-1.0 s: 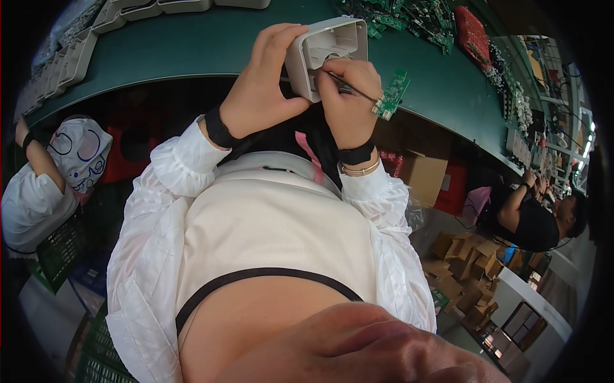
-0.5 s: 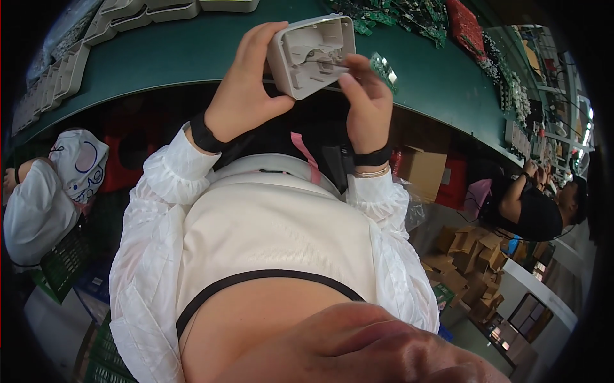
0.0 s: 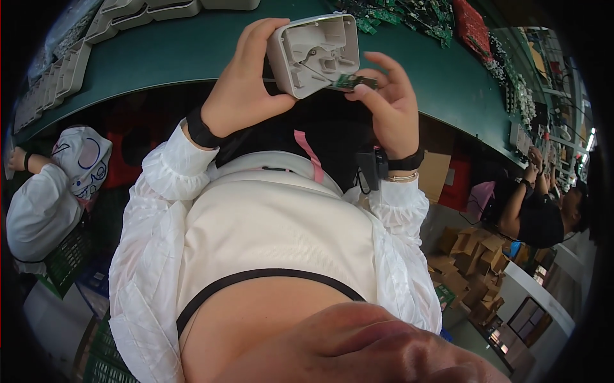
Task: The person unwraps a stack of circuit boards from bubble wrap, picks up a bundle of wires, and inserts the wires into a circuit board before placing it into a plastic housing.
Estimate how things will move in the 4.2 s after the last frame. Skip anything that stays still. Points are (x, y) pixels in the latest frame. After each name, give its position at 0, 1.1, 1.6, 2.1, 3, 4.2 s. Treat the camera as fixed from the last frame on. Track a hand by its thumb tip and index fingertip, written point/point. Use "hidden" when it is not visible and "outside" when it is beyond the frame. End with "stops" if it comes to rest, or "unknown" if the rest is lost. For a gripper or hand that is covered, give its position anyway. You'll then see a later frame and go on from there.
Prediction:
white plastic housing: (315, 55) (321, 48) (307, 51) (286, 58) (499, 107) (502, 112)
green circuit board with wires: (353, 83) (327, 94) (315, 94) hidden hidden hidden
white plastic housing: hidden hidden outside outside outside (284, 48)
left hand: (290, 90)/(290, 23) (296, 97)/(287, 22) (292, 99)/(273, 25) (275, 107)/(261, 34) outside (262, 98)/(261, 93)
right hand: (360, 87)/(360, 70) (333, 99)/(336, 89) (318, 106)/(321, 91) (303, 103)/(306, 87) (490, 122)/(493, 119) (346, 16)/(344, 3)

